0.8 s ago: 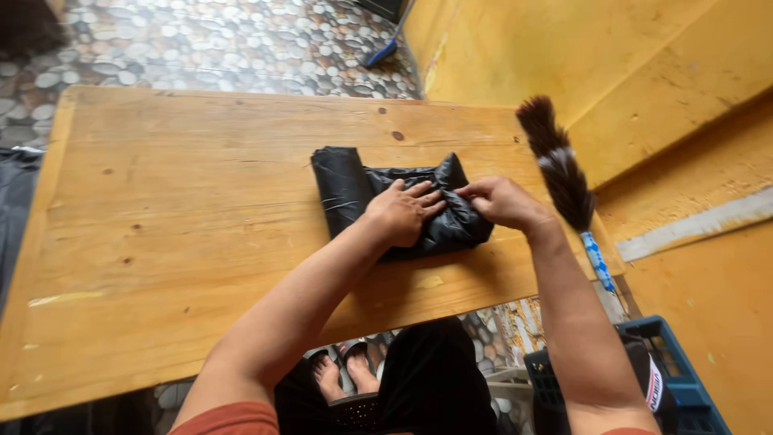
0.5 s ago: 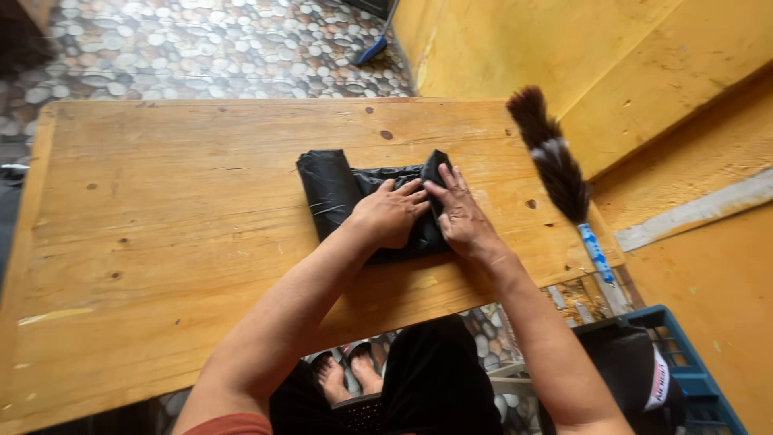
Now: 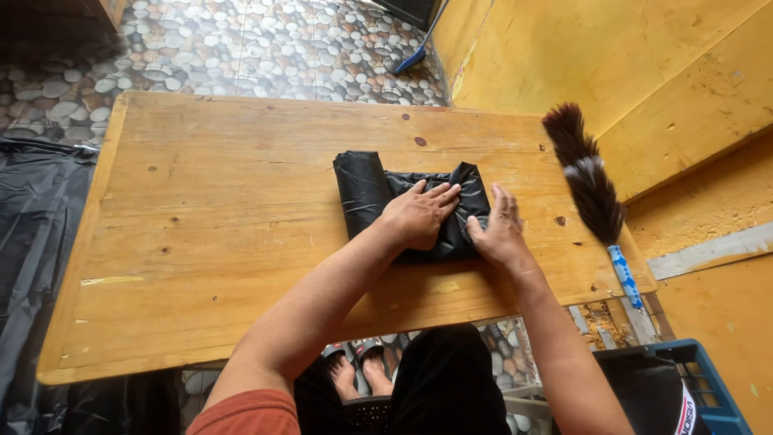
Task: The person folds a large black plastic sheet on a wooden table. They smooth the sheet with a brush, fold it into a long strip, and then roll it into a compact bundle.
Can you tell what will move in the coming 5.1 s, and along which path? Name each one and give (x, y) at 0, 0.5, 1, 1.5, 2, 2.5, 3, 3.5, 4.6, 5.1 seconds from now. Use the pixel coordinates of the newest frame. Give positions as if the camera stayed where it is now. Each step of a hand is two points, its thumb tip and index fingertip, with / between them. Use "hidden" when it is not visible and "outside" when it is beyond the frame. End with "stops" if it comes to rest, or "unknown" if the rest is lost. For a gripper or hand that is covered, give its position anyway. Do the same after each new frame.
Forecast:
folded black plastic sheet: (408, 209) (407, 210) (391, 211) (400, 210) (395, 213) (387, 206) (385, 205) (367, 202) (367, 217) (381, 219)
left hand: (429, 228)/(458, 200) (430, 229)/(451, 207) (443, 177)/(440, 183) (389, 176)/(385, 141) (373, 193)/(341, 159) (382, 199)/(338, 187) (379, 200)/(341, 196) (367, 192)/(342, 199) (341, 198)/(319, 176) (401, 248)/(395, 188)
right hand: (470, 221)/(492, 185) (458, 219)/(481, 195) (434, 207)/(438, 193) (426, 214)/(452, 193) (424, 212)/(450, 205) (415, 206)/(442, 172) (402, 206)/(433, 172) (383, 206)/(394, 176) (381, 258)/(388, 200) (395, 245)/(392, 210)

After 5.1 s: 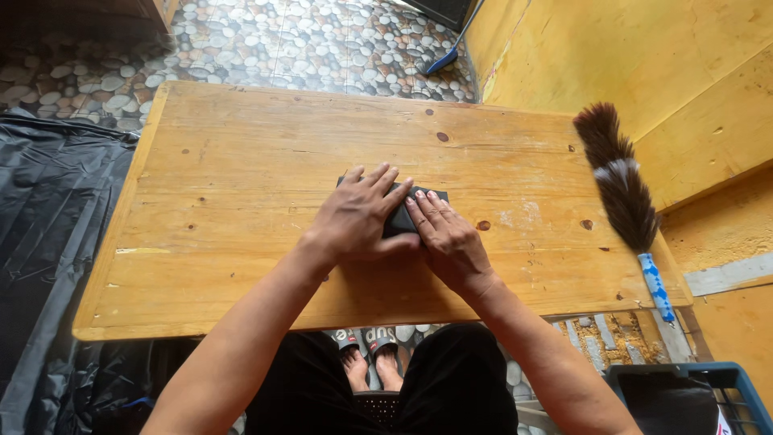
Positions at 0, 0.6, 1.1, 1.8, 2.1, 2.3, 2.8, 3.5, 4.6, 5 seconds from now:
folded black plastic sheet: (396, 211) (401, 198) (382, 180) (386, 188) (389, 190) (388, 189) (394, 190) (397, 195) (386, 203) (384, 209)
left hand: (415, 241)/(412, 182) (388, 220)/(386, 184) (376, 171)/(342, 144) (346, 152)/(342, 165) (345, 152)/(342, 169) (345, 149)/(341, 167) (377, 135)/(355, 124) (403, 173)/(391, 166) (399, 163)/(371, 169) (395, 197)/(361, 181)
right hand: (410, 239)/(408, 203) (414, 220)/(442, 159) (406, 167)/(420, 155) (420, 149)/(425, 161) (430, 147)/(432, 166) (428, 145)/(431, 165) (425, 147)/(429, 167) (416, 128)/(423, 146) (402, 164)/(403, 169) (402, 196)/(399, 163)

